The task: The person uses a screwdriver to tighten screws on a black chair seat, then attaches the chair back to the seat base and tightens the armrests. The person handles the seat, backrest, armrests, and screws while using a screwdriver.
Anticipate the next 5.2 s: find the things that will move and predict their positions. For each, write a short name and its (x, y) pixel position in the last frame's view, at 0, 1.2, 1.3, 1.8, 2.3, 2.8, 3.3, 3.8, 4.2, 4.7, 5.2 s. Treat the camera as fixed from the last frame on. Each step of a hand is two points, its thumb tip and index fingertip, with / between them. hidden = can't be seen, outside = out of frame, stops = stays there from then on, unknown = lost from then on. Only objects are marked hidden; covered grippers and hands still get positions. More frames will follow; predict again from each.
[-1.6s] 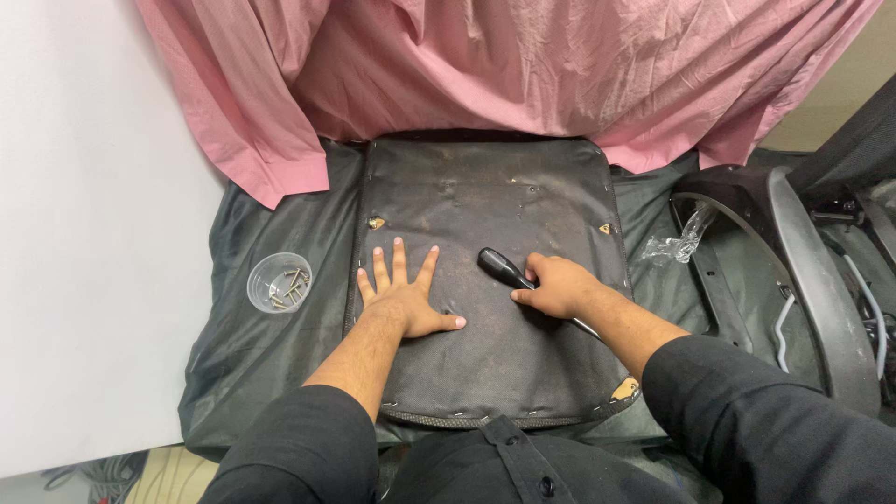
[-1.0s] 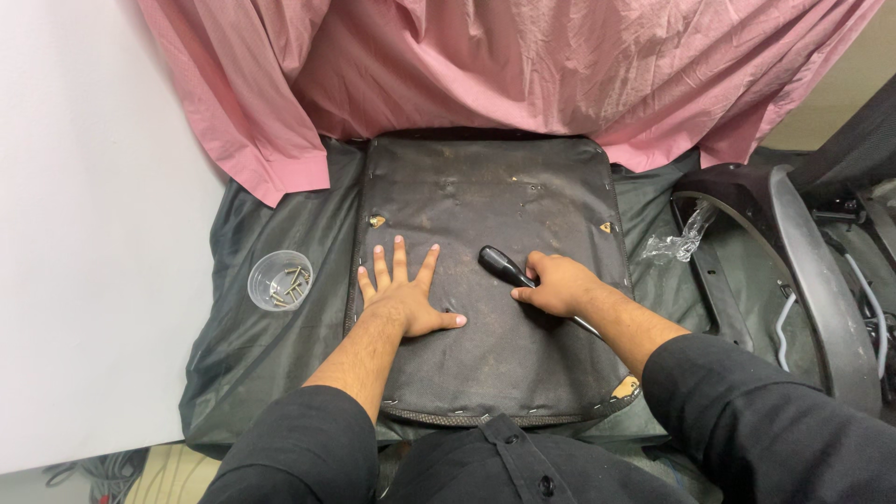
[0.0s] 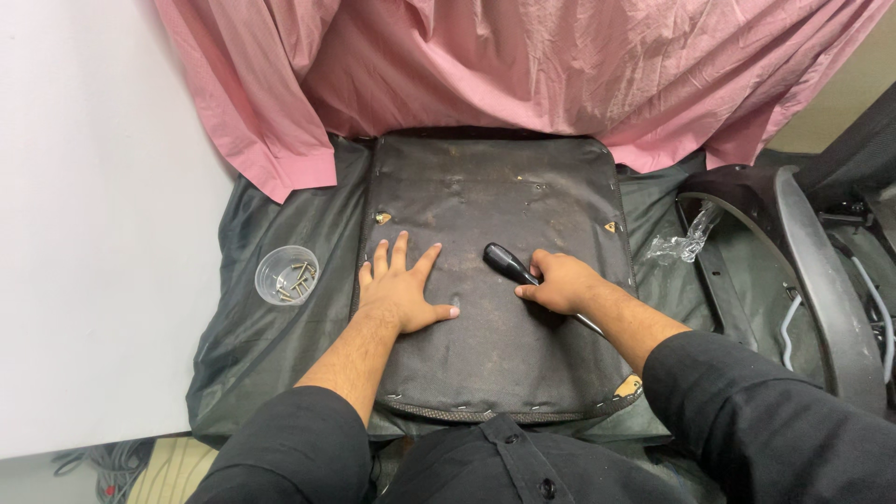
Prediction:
black-handled screwdriver: (528, 279) (531, 274) (532, 276) (534, 280) (535, 281) (536, 281) (536, 280) (524, 283) (433, 167) (402, 145) (393, 144)
small metal screw: hidden hidden hidden hidden hidden (325, 236) (383, 216) (384, 219) (386, 210) stops
left hand: (454, 319)/(435, 246) (357, 264)/(343, 246) (312, 261)/(308, 251) (311, 284)/(307, 272) (301, 262)/(297, 260) (330, 241)/(323, 231) (391, 246)/(378, 207) (395, 260)/(382, 211) (390, 263)/(381, 219) (381, 270)/(375, 208) (385, 271)/(375, 209)
right hand: (518, 294)/(538, 276) (520, 289)/(541, 271) (521, 291)/(542, 273) (523, 299)/(545, 279) (525, 302)/(550, 285) (526, 301)/(549, 284) (525, 292)/(541, 278) (506, 273)/(518, 269) (428, 173)/(423, 165) (401, 145)/(394, 129) (391, 151)/(387, 132)

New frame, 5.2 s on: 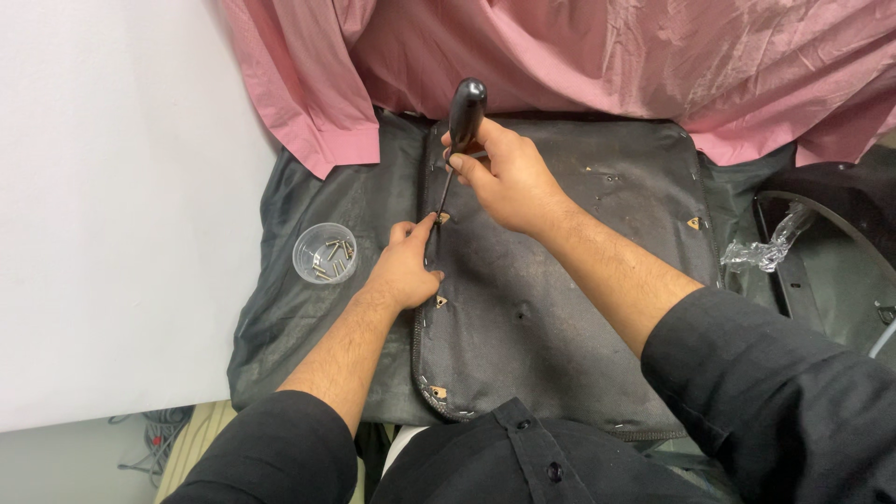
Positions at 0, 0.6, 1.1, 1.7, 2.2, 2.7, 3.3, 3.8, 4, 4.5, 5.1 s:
black-handled screwdriver: (455, 154) (445, 162) (450, 169) (437, 168) (427, 176) (426, 177) (448, 181) (441, 180) (441, 180) (429, 180) (439, 172)
small metal screw: (438, 216) (448, 237) (448, 237) (452, 239) (447, 241) (435, 240) stops
left hand: (436, 281)/(428, 215) (443, 143)/(438, 81) (466, 146)/(441, 112) (460, 119)/(451, 130) (436, 113)/(419, 139) (441, 103)/(442, 144) (488, 120)/(444, 147) (439, 93)/(461, 140) (441, 93)/(465, 138) (451, 106)/(442, 137) (446, 91)/(459, 114)
right hand: (454, 162)/(449, 140) (437, 172)/(430, 138) (510, 292)/(512, 243) (535, 361)/(573, 265) (544, 365)/(579, 268) stops

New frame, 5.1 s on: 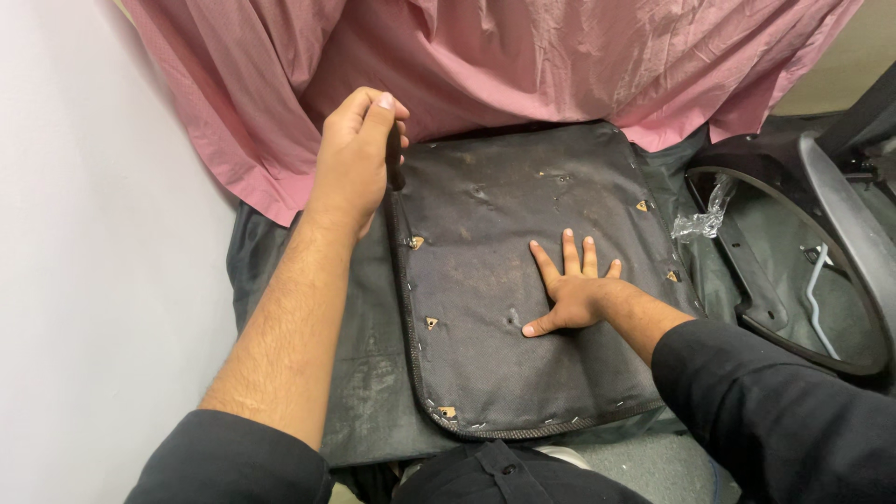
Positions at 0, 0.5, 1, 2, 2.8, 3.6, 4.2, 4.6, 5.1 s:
black-handled screwdriver: (395, 175) (392, 181) (398, 181) (395, 190) (421, 185) (423, 166) (428, 163) (426, 168) (428, 162)
small metal screw: (412, 241) (411, 243) (411, 243) (416, 241) (434, 231) stops
left hand: (387, 96)/(403, 117) (412, 98)/(404, 130) (397, 101)/(407, 131) (386, 114)/(387, 160) (391, 108)/(405, 151) (411, 89)/(409, 115) (389, 81)/(423, 107) (415, 101)/(396, 120) (405, 83)/(429, 112)

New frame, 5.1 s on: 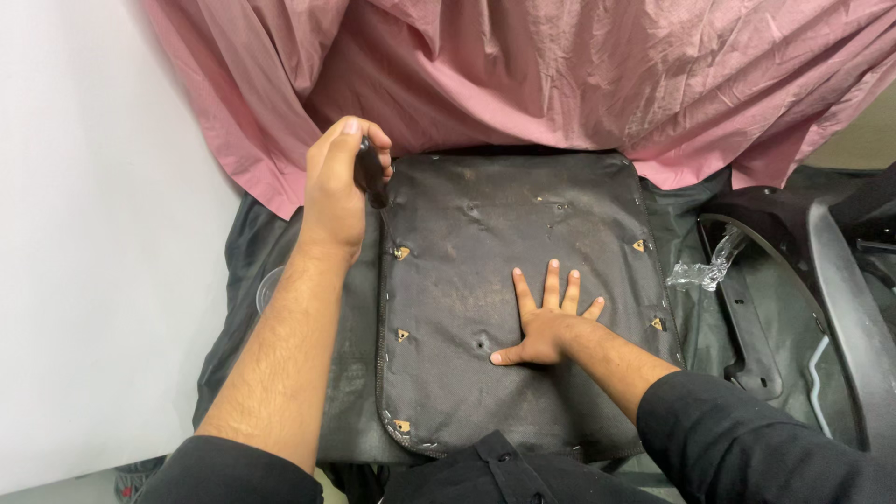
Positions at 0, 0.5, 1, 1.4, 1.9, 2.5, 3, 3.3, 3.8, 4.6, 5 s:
black-handled screwdriver: (377, 195) (367, 200) (375, 197) (368, 200) (389, 195) (392, 194) (402, 187) (397, 190) (393, 182) (389, 187) (397, 186)
small metal screw: (398, 252) (396, 253) (397, 253) (399, 256) (416, 244) (428, 240) (430, 237) (432, 236) stops
left hand: (358, 120)/(381, 148) (372, 134)/(363, 152) (367, 126)/(385, 151) (366, 132)/(363, 157) (370, 132)/(391, 153) (374, 126)/(386, 153) (377, 123)/(399, 144) (377, 122)/(374, 147) (359, 95)/(377, 133) (369, 105)/(371, 136) (364, 116)/(384, 132)
right hand: (492, 364)/(519, 271) (493, 365)/(518, 273) (493, 364)/(518, 273) (495, 365)/(519, 273) (498, 355)/(522, 270) (502, 341)/(525, 270) stops

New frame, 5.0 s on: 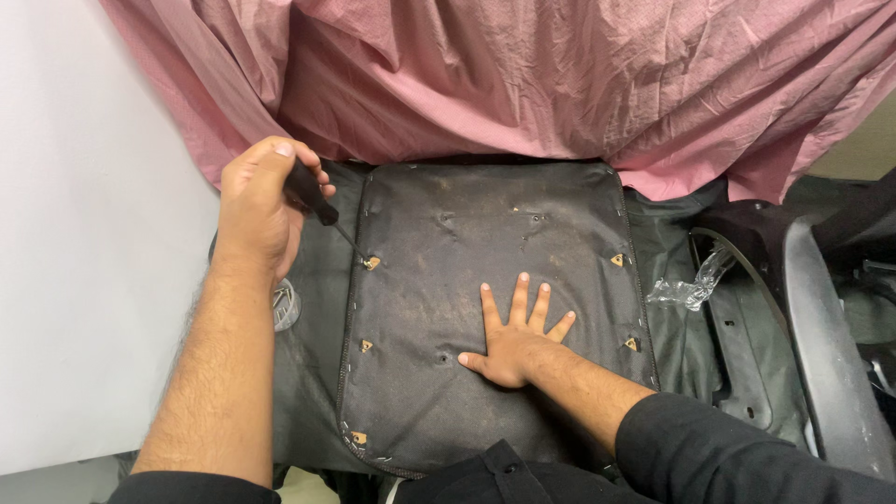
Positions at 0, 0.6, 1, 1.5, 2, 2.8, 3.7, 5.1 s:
black-handled screwdriver: (323, 211) (319, 207) (320, 215) (312, 222) (316, 219) (329, 216) (320, 223) (276, 211)
small metal screw: (367, 260) (363, 261) (363, 266) (361, 269) (361, 265) (363, 262) (355, 264) (299, 268)
left hand: (285, 143)/(309, 158) (275, 145)/(301, 155) (299, 144)/(295, 161) (270, 147)/(294, 175) (286, 153)/(303, 168) (295, 139)/(321, 175) (316, 163)/(324, 188) (297, 154)/(290, 171)

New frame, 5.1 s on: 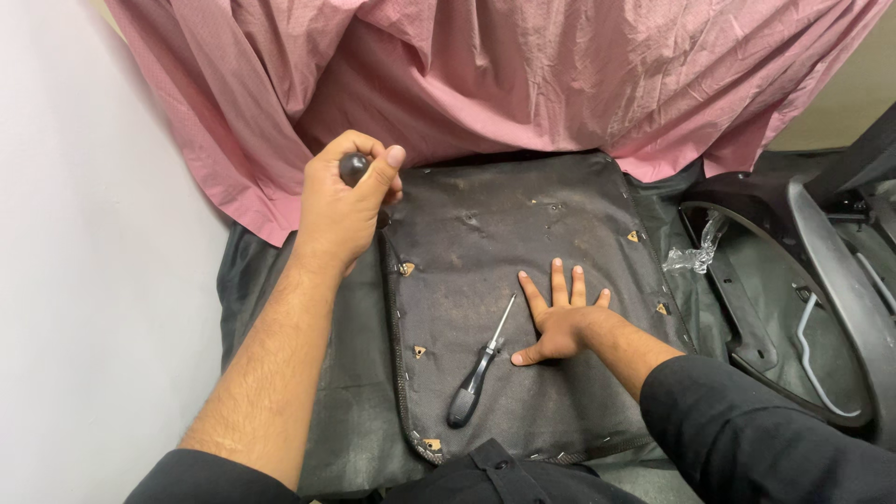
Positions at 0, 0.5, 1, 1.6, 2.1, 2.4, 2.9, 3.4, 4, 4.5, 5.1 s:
black-handled screwdriver: (377, 211) (387, 217) (374, 221) (404, 227) (407, 219) (398, 227) (395, 221) (401, 217) (398, 218) (394, 226) (415, 223)
small metal screw: (403, 266) (399, 270) (403, 267) (442, 262) (445, 252) (435, 259) (426, 260) (423, 258) (421, 256) (427, 260) (437, 258)
left hand: (400, 152)/(387, 171) (385, 148)/(406, 171) (374, 167)/(365, 187) (395, 170)/(397, 190) (396, 172)/(399, 189) (388, 170)/(392, 195) (390, 153)/(392, 189) (406, 149)/(407, 189) (404, 149)/(405, 192) (382, 157)/(389, 195) (423, 159)/(418, 197)
right hand: (512, 364)/(525, 276) (509, 369)/(522, 277) (509, 366)/(524, 276) (523, 363)/(532, 272) (521, 357)/(533, 268) (519, 361)/(532, 270) (529, 377)/(532, 272) unknown

